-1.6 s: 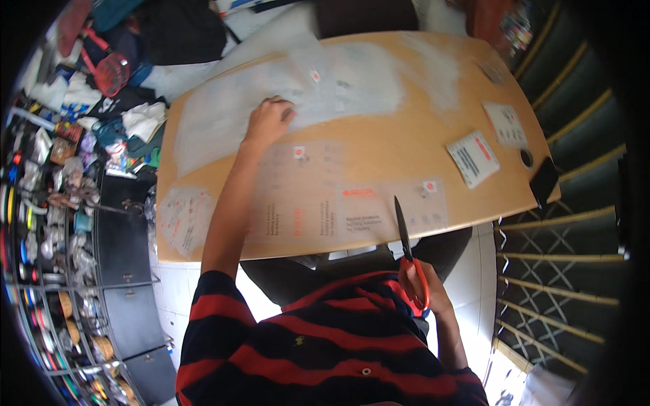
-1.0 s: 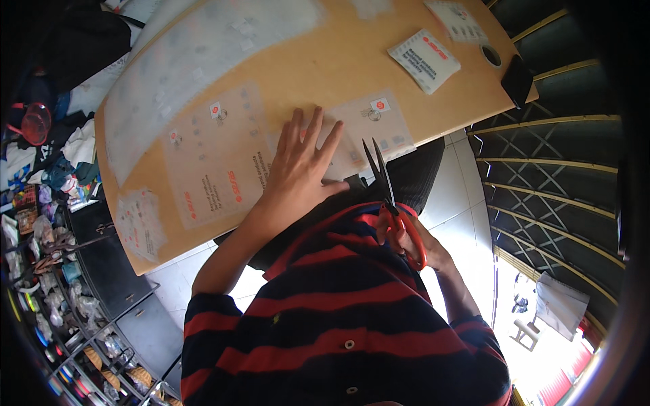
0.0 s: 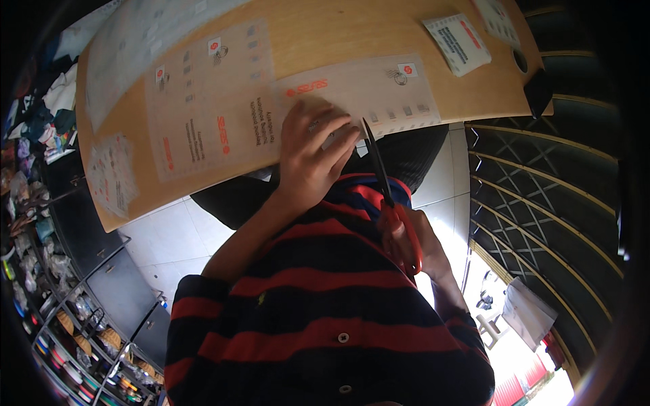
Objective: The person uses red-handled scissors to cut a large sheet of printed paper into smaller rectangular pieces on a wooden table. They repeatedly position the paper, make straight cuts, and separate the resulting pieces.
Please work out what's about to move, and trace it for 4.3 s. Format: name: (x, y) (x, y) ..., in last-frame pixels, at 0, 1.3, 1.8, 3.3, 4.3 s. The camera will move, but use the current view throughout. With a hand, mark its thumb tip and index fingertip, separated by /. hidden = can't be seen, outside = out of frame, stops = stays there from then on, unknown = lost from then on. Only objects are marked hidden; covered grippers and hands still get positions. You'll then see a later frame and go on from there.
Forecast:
red-handled scissors: (389, 201) (384, 185) (381, 173) (416, 142) (382, 164)
translucent printed paper piece: (355, 101) (356, 107) (358, 117) (364, 88) (121, 165)
left hand: (349, 141)/(355, 130) (353, 152)/(362, 142) (353, 160)/(363, 148) (372, 132)/(374, 105) (109, 183)/(89, 185)
right hand: (396, 219)/(382, 230) (378, 199)/(385, 219) (372, 188)/(380, 204) (414, 160)/(407, 191) (391, 191)/(383, 202)

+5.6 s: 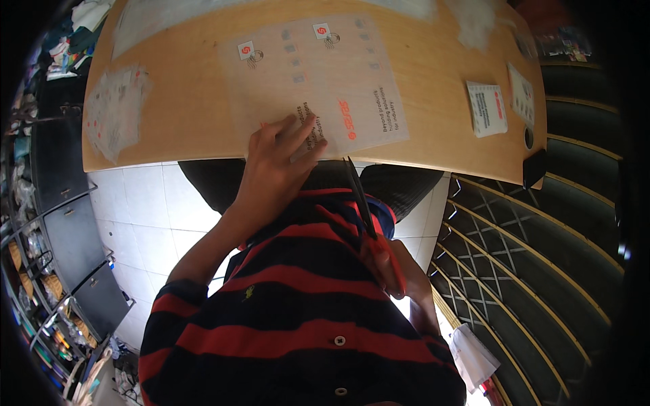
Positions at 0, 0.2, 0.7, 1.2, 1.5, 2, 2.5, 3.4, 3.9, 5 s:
red-handled scissors: (372, 232) (375, 231) (371, 212) (371, 213) (370, 211) (368, 202) (365, 194) (365, 183) (364, 176) (355, 156)
large translucent printed sheet: (313, 86) (313, 88) (317, 93) (317, 92) (317, 92) (325, 100) (326, 107) (335, 113) (334, 117) (328, 119)
left hand: (309, 164)/(321, 146) (309, 169)/(323, 151) (319, 173)/(336, 156) (321, 171)/(337, 155) (323, 170)/(336, 155) (325, 182)/(339, 167) (331, 187)/(339, 175) (333, 196)/(343, 183) (331, 195)/(338, 183) (323, 204)/(329, 199)
right hand: (377, 248)/(372, 256) (377, 245)/(371, 255) (374, 230)/(368, 246) (373, 225)/(366, 247) (368, 223)/(366, 244) (366, 214)/(363, 237) (366, 202)/(368, 234) (361, 188)/(365, 224) (370, 175)/(363, 219) (355, 157)/(355, 193)

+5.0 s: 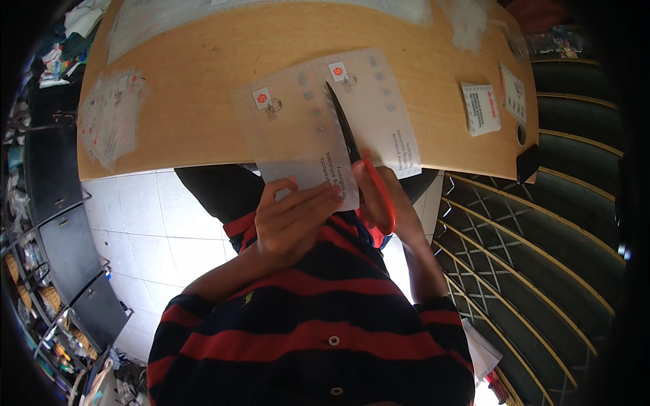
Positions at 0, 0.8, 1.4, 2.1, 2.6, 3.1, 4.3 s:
red-handled scissors: (355, 158) (358, 146) (356, 133) (394, 138) (431, 197) (399, 224) (386, 205)
large translucent printed sheet: (331, 124) (332, 132) (332, 130) (271, 108) (255, 96) stops
translucent printed paper piece: hidden hidden hidden (382, 122) (383, 109) (370, 113) (375, 119)
left hand: (326, 208)/(334, 202) (319, 216)/(331, 211) (316, 215)/(328, 210) (275, 149)/(265, 132) (375, 155)/(361, 130) (324, 149)/(344, 139) (334, 156)/(353, 148)
right hand: (356, 159)/(356, 195) (364, 144)/(366, 190) (367, 122)/(362, 167) (411, 139)/(390, 189) (456, 226)/(411, 239) (414, 247)/(381, 248) (387, 209)/(385, 241)

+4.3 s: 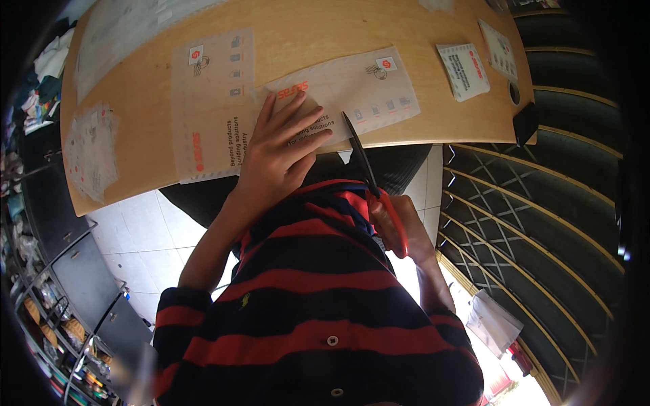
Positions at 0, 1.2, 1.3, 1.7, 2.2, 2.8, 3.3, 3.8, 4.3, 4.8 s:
red-handled scissors: (374, 190) (363, 173) (362, 173) (364, 166) (361, 156) (401, 148) (464, 176) (386, 165) (345, 193) (362, 223)
large translucent printed sheet: (214, 106) (214, 106) (214, 106) (214, 106) (214, 106) (214, 106) (214, 106) (214, 106) (256, 92) (303, 80)
translucent printed paper piece: (342, 101) (351, 107) (351, 109) (351, 113) (352, 115) (380, 98) (381, 87) (93, 146) stops
left hand: (309, 148)/(327, 136) (314, 158)/(332, 151) (313, 158)/(332, 149) (312, 159)/(332, 152) (310, 161)/(330, 156) (339, 124)/(352, 98) (346, 103)/(363, 82) (115, 147)/(101, 135) (231, 131)/(239, 101) (279, 161)/(284, 139)
right hand: (373, 195)/(379, 228) (355, 182)/(363, 210) (353, 181)/(364, 207) (358, 173)/(362, 205) (355, 161)/(364, 202) (394, 161)/(387, 192) (485, 209)/(429, 193) (406, 191)/(374, 204) (338, 218)/(347, 225) (365, 250)/(363, 250)

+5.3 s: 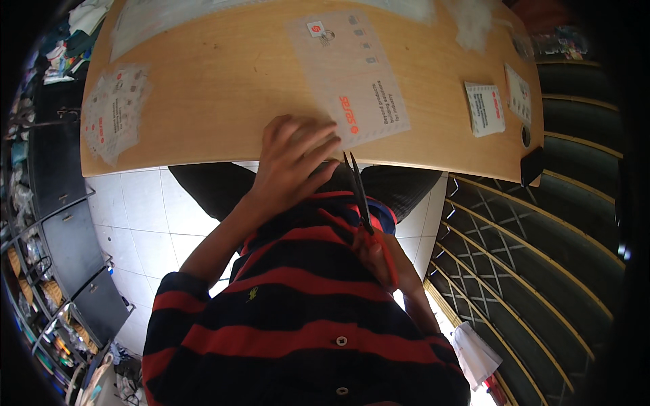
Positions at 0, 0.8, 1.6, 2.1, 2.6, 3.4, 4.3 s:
red-handled scissors: (368, 226) (369, 216) (371, 211) (371, 207) (372, 203) (358, 202) (353, 190)
large translucent printed sheet: (350, 79) (355, 89) (368, 97) (359, 97) (363, 101) (362, 110) (368, 116)
left hand: (329, 160)/(334, 149) (334, 169)/(341, 164) (336, 173)/(343, 169) (342, 177)/(350, 173) (345, 185)/(350, 179) (338, 149)/(329, 155) (331, 157)/(325, 160)
right hand: (370, 248)/(360, 251) (366, 230)/(363, 241) (361, 235)/(367, 238) (363, 224)/(366, 235) (363, 214)/(371, 233) (349, 218)/(348, 226) (348, 200)/(347, 223)

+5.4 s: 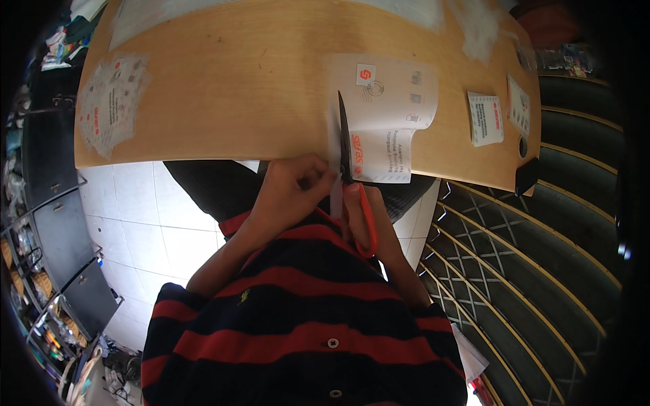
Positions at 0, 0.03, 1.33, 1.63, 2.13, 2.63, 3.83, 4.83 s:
red-handled scissors: (347, 177) (347, 177) (385, 204) (407, 154) (397, 151) (407, 169) (406, 159) (404, 145)
large translucent printed sheet: (380, 118) (382, 118) (372, 98) (362, 106) (386, 131) (419, 81) (445, 126) (437, 110)
left hand: (333, 173)/(327, 178) (332, 174)/(326, 180) (342, 94)/(339, 61) (329, 99)/(333, 67) (361, 117)/(371, 89) (402, 54)/(399, 60) (418, 108)/(408, 115) (412, 84)/(399, 96)
right hand: (345, 185)/(341, 209) (344, 185)/(341, 208) (404, 229)/(367, 231) (425, 166)/(364, 182) (408, 155)/(367, 173) (424, 180)/(379, 187) (415, 170)/(382, 184) (414, 146)/(384, 177)

